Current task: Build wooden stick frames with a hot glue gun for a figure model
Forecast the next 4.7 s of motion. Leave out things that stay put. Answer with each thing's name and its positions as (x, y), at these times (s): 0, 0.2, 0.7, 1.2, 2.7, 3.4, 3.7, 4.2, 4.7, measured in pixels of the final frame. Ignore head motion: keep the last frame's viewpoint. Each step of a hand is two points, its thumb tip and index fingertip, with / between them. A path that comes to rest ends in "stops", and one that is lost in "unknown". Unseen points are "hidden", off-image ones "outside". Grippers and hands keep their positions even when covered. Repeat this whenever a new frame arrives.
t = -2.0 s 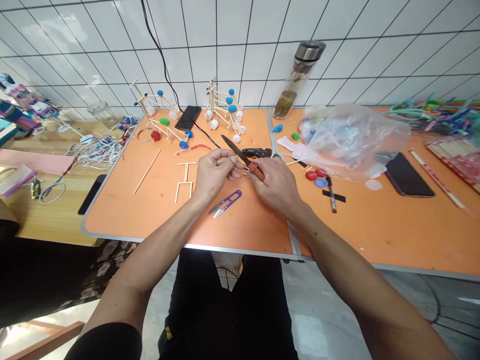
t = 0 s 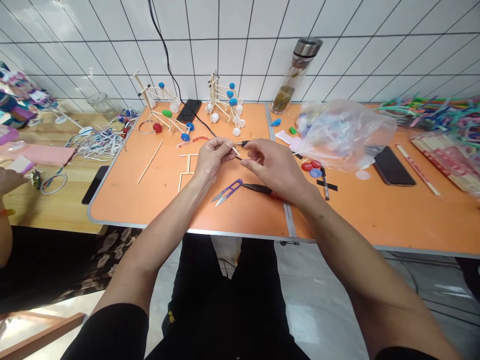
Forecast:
short wooden stick: (235, 151) (230, 148) (229, 154) (191, 185) (182, 194) stops
left hand: (238, 137)/(229, 145) (233, 137)/(225, 145) (232, 157)/(224, 157) (174, 186)/(176, 186) (175, 196)/(180, 196) (175, 196)/(179, 193) (175, 197)/(180, 192) (174, 196)/(181, 192) (169, 193)/(174, 187)
right hand: (244, 161)/(242, 152) (235, 153)/(230, 150) (232, 158)/(229, 161) (199, 184)/(199, 188) (190, 189)/(193, 192) (190, 189)/(191, 191) (191, 187)/(191, 189) (192, 183)/(193, 186) (191, 189)/(188, 192)

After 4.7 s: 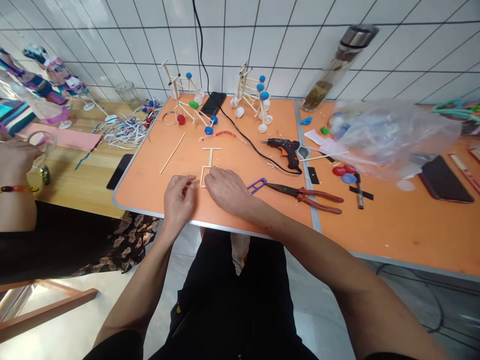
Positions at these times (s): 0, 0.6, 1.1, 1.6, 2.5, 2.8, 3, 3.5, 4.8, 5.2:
short wooden stick: (204, 186) (260, 145) (277, 136) (279, 143) (281, 143) (280, 144) (282, 143) (281, 142) hidden hidden
left hand: (192, 185)/(197, 179) (267, 144)/(259, 146) (289, 133)/(277, 140) (275, 147)/(278, 152) (280, 147)/(281, 152) (281, 148)/(281, 149) (280, 148)/(282, 150) (277, 147)/(280, 144) (272, 145)/(277, 142) (271, 144)/(277, 141)
right hand: (214, 183)/(209, 186) (267, 148)/(258, 149) (279, 138)/(278, 139) (283, 145)/(281, 142) (282, 145)/(281, 140) (286, 145)/(279, 139) stops

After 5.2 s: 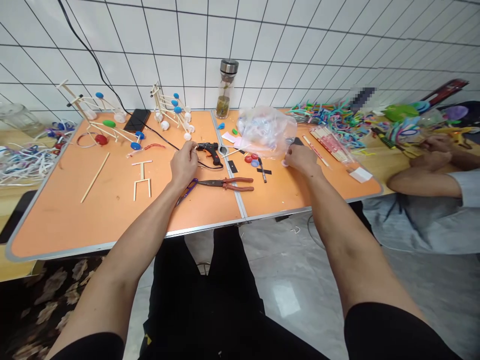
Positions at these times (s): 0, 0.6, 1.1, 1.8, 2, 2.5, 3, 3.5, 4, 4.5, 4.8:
white plastic bottle cap: hidden hidden (269, 155) (185, 160) (188, 160) (185, 157) (187, 158) (189, 146) (188, 150) stops
white plastic bottle cap: hidden (291, 158) (273, 152) (189, 149) (194, 148) (187, 147) (184, 148) (193, 141) (193, 140) (190, 148) (189, 150)
left hand: (193, 151)/(198, 148) (192, 151)/(197, 148) (200, 152)/(199, 150) (186, 151)/(183, 150) (189, 150)/(185, 149) (186, 145)/(180, 145) (186, 145)/(180, 146) (189, 143)/(184, 144) (192, 149)/(186, 143) stops
right hand: (286, 161)/(287, 155) (292, 161)/(293, 161) (265, 148)/(269, 148) (184, 145)/(194, 150) (189, 142)/(197, 149) (185, 150)/(193, 150) (189, 159)/(187, 158) (188, 142)/(194, 143) (187, 143)/(193, 141) (188, 151)/(189, 148) (188, 152)/(189, 150)

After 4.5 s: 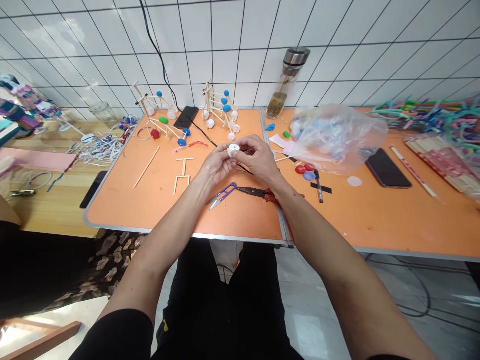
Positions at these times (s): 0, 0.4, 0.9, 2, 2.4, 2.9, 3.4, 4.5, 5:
short wooden stick: hidden hidden hidden hidden hidden hidden (221, 156) (234, 149) (237, 142)
white plastic bottle cap: (231, 152) (230, 152) (235, 149) (238, 143) (238, 145) (237, 145) (222, 139) (226, 136) (227, 138)
white plastic bottle cap: (235, 148) (233, 150) (239, 147) (243, 143) (243, 145) (241, 146) (225, 137) (228, 135) (231, 138)
left hand: (237, 153)/(234, 145) (235, 152)/(232, 146) (238, 152)/(234, 146) (252, 146)/(240, 149) (251, 149)/(240, 150) (246, 143)/(235, 153) (219, 135)/(225, 139) (223, 132)/(233, 131) (232, 134)/(231, 139)
right hand: (232, 152)/(234, 148) (232, 153)/(233, 151) (235, 152)/(238, 149) (234, 151)/(236, 144) (233, 153)/(236, 147) (237, 152)/(235, 146) (240, 146)/(237, 140) (235, 156)/(235, 159) (243, 145)/(237, 147)

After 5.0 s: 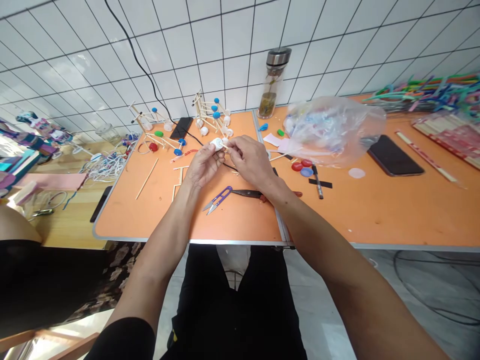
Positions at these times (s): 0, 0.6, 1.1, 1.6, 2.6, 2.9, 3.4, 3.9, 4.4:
left hand: (220, 140)/(219, 145) (222, 144)/(221, 145) (223, 144)/(222, 147) (224, 145)/(223, 144) (226, 149)/(224, 145) (226, 150)/(225, 144) (218, 144)/(219, 145) (217, 130)/(223, 144) (221, 135)/(221, 145)

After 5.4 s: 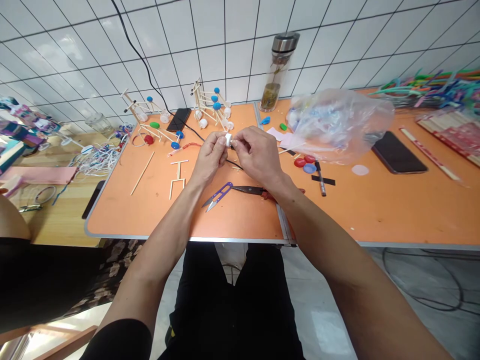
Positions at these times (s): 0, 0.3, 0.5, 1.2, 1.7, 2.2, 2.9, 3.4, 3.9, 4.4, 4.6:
short wooden stick: (232, 141) (232, 141) (231, 139) (229, 140) (229, 147) (228, 146) (222, 141) (220, 165) hidden hidden hidden
white plastic bottle cap: hidden hidden hidden hidden (216, 151) (220, 145) (214, 137) (206, 135) (209, 136) (205, 136) (205, 136)
white plastic bottle cap: (228, 140) (229, 140) (226, 138) (232, 139) (225, 146) (224, 146) (226, 142) (220, 165) (220, 167) (222, 168) hidden
purple thread snips: (219, 195) (219, 195) (219, 195) (219, 195) (219, 195) (219, 195) (219, 195) (219, 195) (219, 195) (216, 199) (219, 181)
left hand: (231, 131)/(228, 142) (231, 130)/(229, 141) (227, 128)/(225, 142) (219, 136)/(223, 139) (215, 142)/(223, 134) (217, 140)/(226, 126) (212, 138)/(214, 132) (203, 138)/(200, 123) (204, 137)/(201, 126) stops
right hand: (235, 142)/(233, 148) (235, 142)/(234, 148) (232, 143)/(231, 145) (238, 140)/(236, 143) (232, 147)/(229, 150) (232, 148)/(229, 151) (232, 145)/(230, 148) (229, 163)/(226, 167) (227, 172)/(223, 173) (223, 193)/(224, 197) (220, 184)/(223, 184)

